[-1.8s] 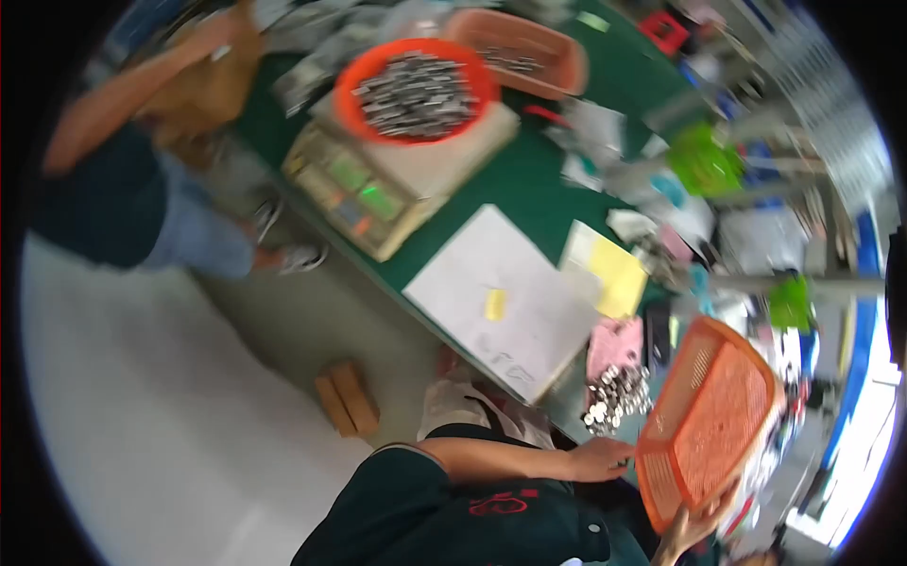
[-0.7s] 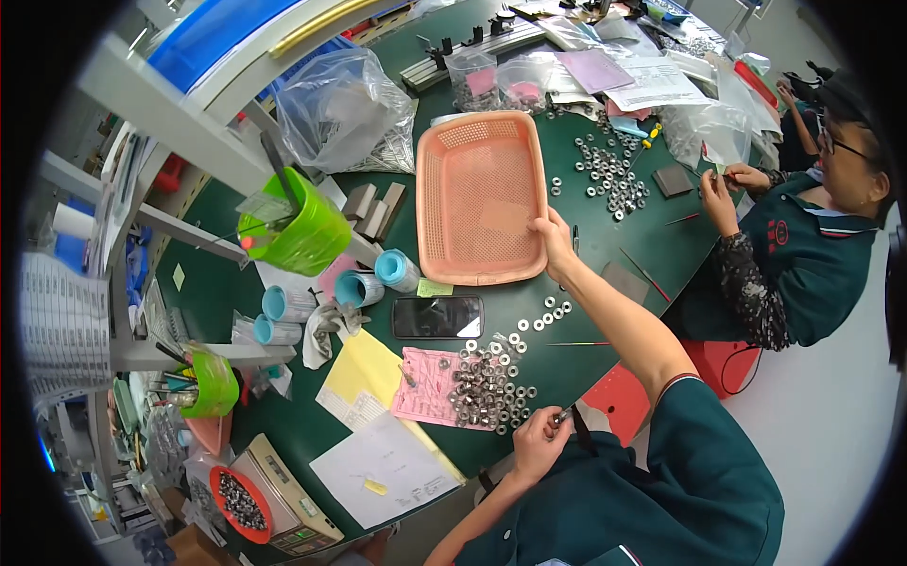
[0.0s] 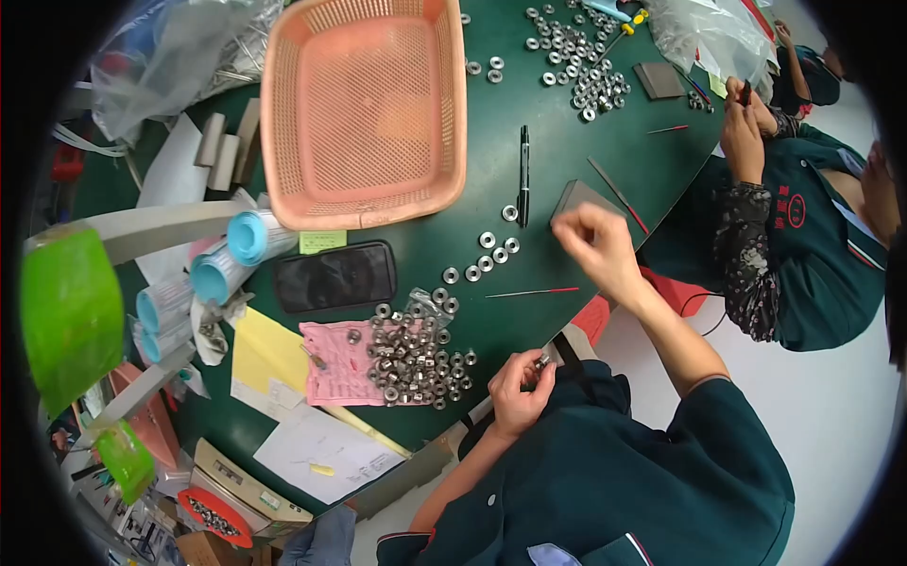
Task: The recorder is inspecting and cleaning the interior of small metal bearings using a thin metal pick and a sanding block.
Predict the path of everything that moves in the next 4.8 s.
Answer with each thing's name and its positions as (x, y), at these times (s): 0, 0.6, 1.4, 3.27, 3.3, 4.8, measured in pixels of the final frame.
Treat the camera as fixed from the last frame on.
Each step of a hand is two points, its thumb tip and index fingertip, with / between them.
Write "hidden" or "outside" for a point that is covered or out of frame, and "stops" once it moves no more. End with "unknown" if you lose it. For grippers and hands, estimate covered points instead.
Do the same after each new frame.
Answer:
thin red-handled metal pick: (536, 293) (541, 295) (608, 326) (585, 317) (590, 319) (597, 321)
small metal bearing: (541, 362) (560, 347) (526, 322) (521, 326) stops
left hand: (546, 364)/(535, 354) (564, 348)/(550, 338) (507, 329)/(526, 317) (505, 332)/(522, 321) (504, 332)/(520, 321) (516, 339)/(510, 311)
right hand: (553, 232)/(554, 229) (576, 294)/(580, 291) (636, 337)/(629, 327) (621, 325)/(608, 318) (631, 327)/(618, 319) (645, 331)/(632, 317)

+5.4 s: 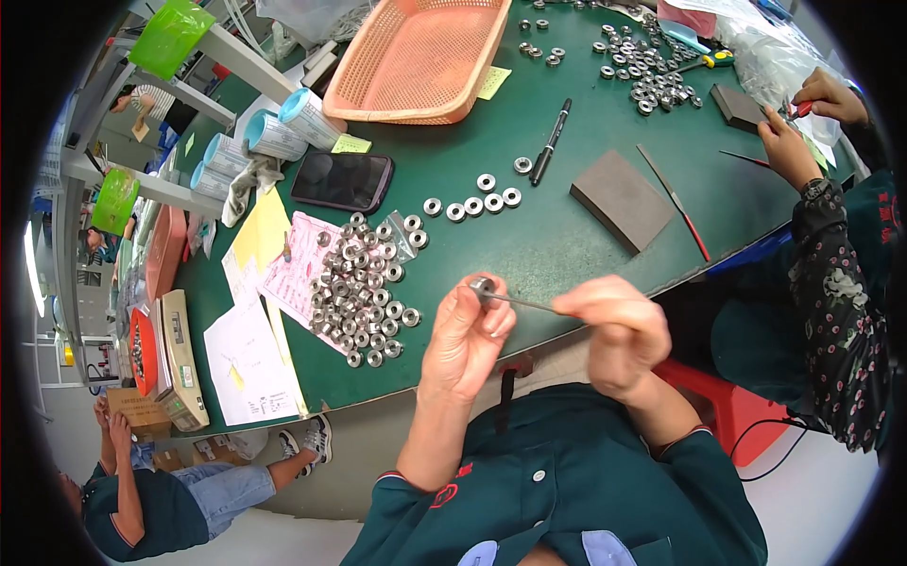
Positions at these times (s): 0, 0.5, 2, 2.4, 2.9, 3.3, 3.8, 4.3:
thin red-handled metal pick: (546, 307) (640, 264) (630, 283) (624, 282) (590, 281) (602, 278) (595, 286) (598, 286)
small metal bearing: (482, 289) (476, 312) (502, 263) (493, 262) (425, 75) hidden hidden hidden
left hand: (462, 293)/(496, 283) (440, 330)/(483, 294) (492, 266)/(501, 246) (493, 270)/(494, 241) (425, 78)/(426, 64) (485, 124)/(468, 121) (508, 215)/(498, 191) (509, 226)/(497, 206)
right hand: (587, 330)/(581, 317) (731, 311)/(705, 285) (700, 297)/(680, 286) (694, 293)/(673, 282) (646, 279)/(632, 276) (653, 283)/(637, 278) (646, 289)/(630, 282) (648, 289)/(629, 282)

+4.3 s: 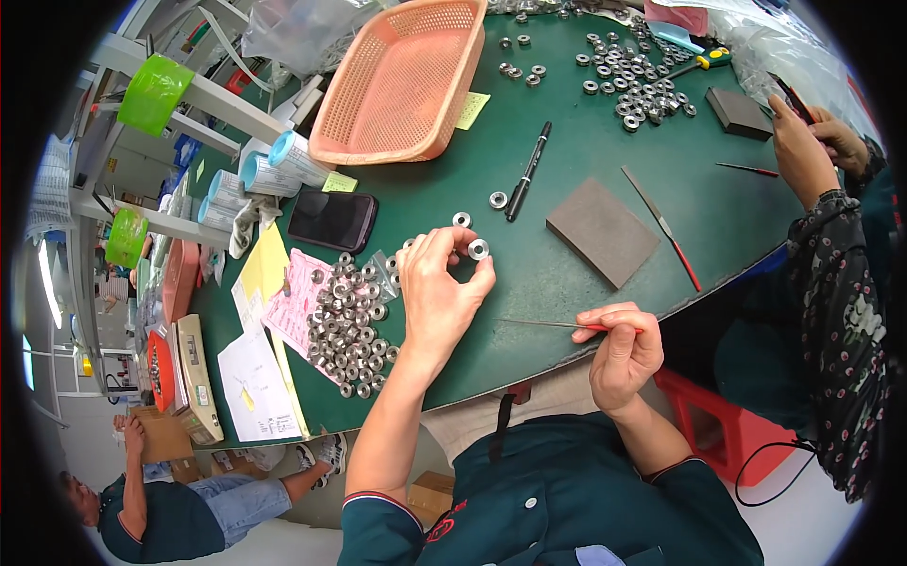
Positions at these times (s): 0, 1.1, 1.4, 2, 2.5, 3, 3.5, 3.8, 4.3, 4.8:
thin red-handled metal pick: (567, 325) (570, 324) (569, 325) (566, 335) (561, 329) (561, 325) (517, 298) (504, 290) stops
small metal bearing: (479, 249) (532, 153) (532, 126) (512, 84) stops
small metal bearing: (470, 241) (470, 241) (470, 241) (470, 241) (470, 241) (470, 241) (468, 265) (469, 281) (468, 286) (471, 291)
left hand: (482, 263)/(469, 245) (536, 166)/(522, 149) (530, 133)/(522, 118) (437, 173)/(430, 149) (457, 234)/(438, 230) (478, 260)/(447, 233) (476, 276)/(466, 251) (468, 285)/(464, 261) (457, 285)/(466, 266) (467, 292)/(470, 274)
right hand: (620, 327)/(601, 320) (597, 324)/(588, 323) (593, 325)/(586, 324) (594, 330)/(585, 331) (609, 328)/(595, 322) (605, 329)/(593, 321) (530, 365)/(519, 341) (521, 362)/(506, 339) stops

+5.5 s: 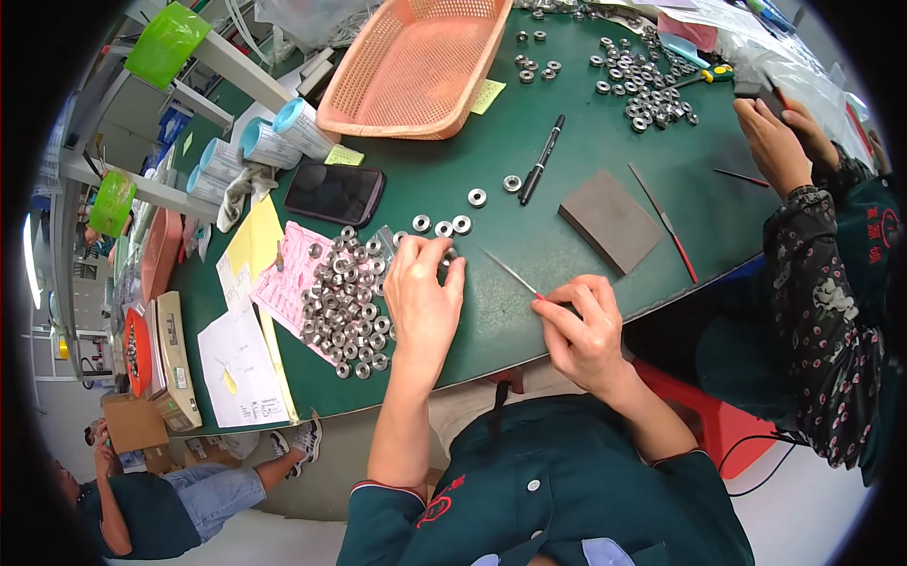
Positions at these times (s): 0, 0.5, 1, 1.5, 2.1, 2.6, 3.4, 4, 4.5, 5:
thin red-handled metal pick: (517, 277) (531, 258) (528, 256) (525, 257) (580, 293) (571, 318) (513, 292) (598, 286) (541, 301) (536, 309)
small metal bearing: (462, 224) (461, 223) (498, 262) (486, 268) (472, 271) (473, 291) (481, 289) (477, 282) (489, 291) (495, 300)
left hand: (453, 263)/(442, 246) (463, 234)/(447, 219) (498, 271)/(493, 250) (471, 267)/(484, 250) (443, 263)/(476, 258) (443, 276)/(477, 283) (451, 273)/(478, 286) (445, 276)/(476, 271) (458, 279)/(492, 281) (462, 283)/(499, 296)
right hand: (546, 318)/(539, 303) (552, 311)/(545, 295) (545, 311)/(541, 296) (543, 314)/(539, 299) (595, 313)/(595, 297) (607, 331)/(604, 321) (552, 297)/(558, 290) (656, 309)/(646, 295) (589, 312)/(585, 304) (576, 324)/(577, 316)

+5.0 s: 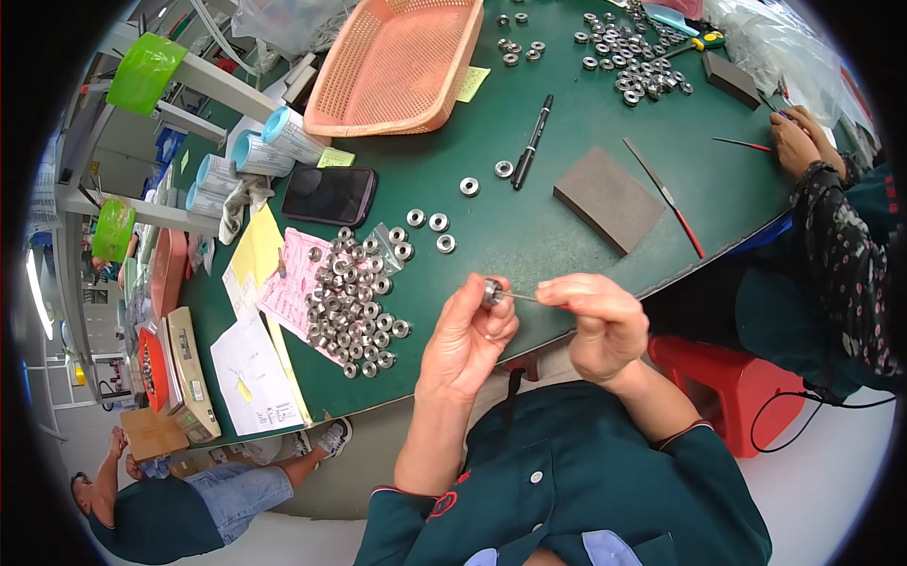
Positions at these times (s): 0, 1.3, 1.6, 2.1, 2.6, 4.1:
thin red-handled metal pick: (533, 299) (522, 299) (531, 306) (574, 317) (545, 333) (538, 326)
small metal bearing: (492, 291) (493, 291) (499, 295) (472, 284) (486, 297) (464, 280)
left hand: (457, 276)/(497, 286) (463, 283)/(500, 283) (465, 281)/(507, 292) (435, 275)/(481, 275) (448, 287)/(489, 288) (430, 277)/(471, 261)
right hand: (575, 312)/(576, 303) (565, 317)/(565, 305) (561, 315)/(567, 317) (628, 345)/(628, 332) (581, 349)/(588, 358) (568, 345)/(570, 348)

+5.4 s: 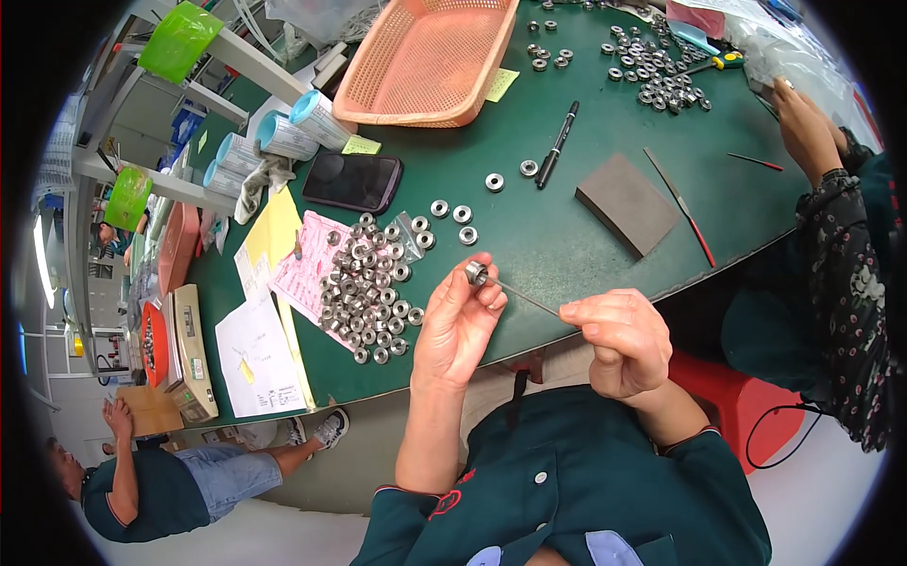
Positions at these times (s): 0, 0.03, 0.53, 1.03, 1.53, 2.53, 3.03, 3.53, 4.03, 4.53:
thin red-handled metal pick: (556, 314) (552, 311) (523, 302) (606, 310) (588, 300) (521, 305) (551, 306) (527, 301) (574, 307) (543, 308)
small metal bearing: (476, 273) (481, 273) (500, 284) (467, 271) (474, 270) (476, 277) (470, 273) (478, 277) (452, 278) (474, 280)
left hand: (451, 272)/(484, 256) (451, 274)/(485, 258) (465, 279)/(503, 281) (442, 271)/(468, 258) (452, 278)/(474, 253) (462, 286)/(468, 264) (449, 276)/(471, 259) (457, 280)/(474, 263) (426, 274)/(457, 261) (438, 272)/(479, 273)
right hand: (579, 331)/(583, 326) (572, 329)/(578, 324) (558, 328)/(559, 329) (639, 336)/(640, 334) (626, 324)/(627, 312) (552, 335)/(558, 333) (574, 337)/(584, 326) (550, 331)/(559, 321) (627, 328)/(637, 328) (572, 326)/(582, 322)

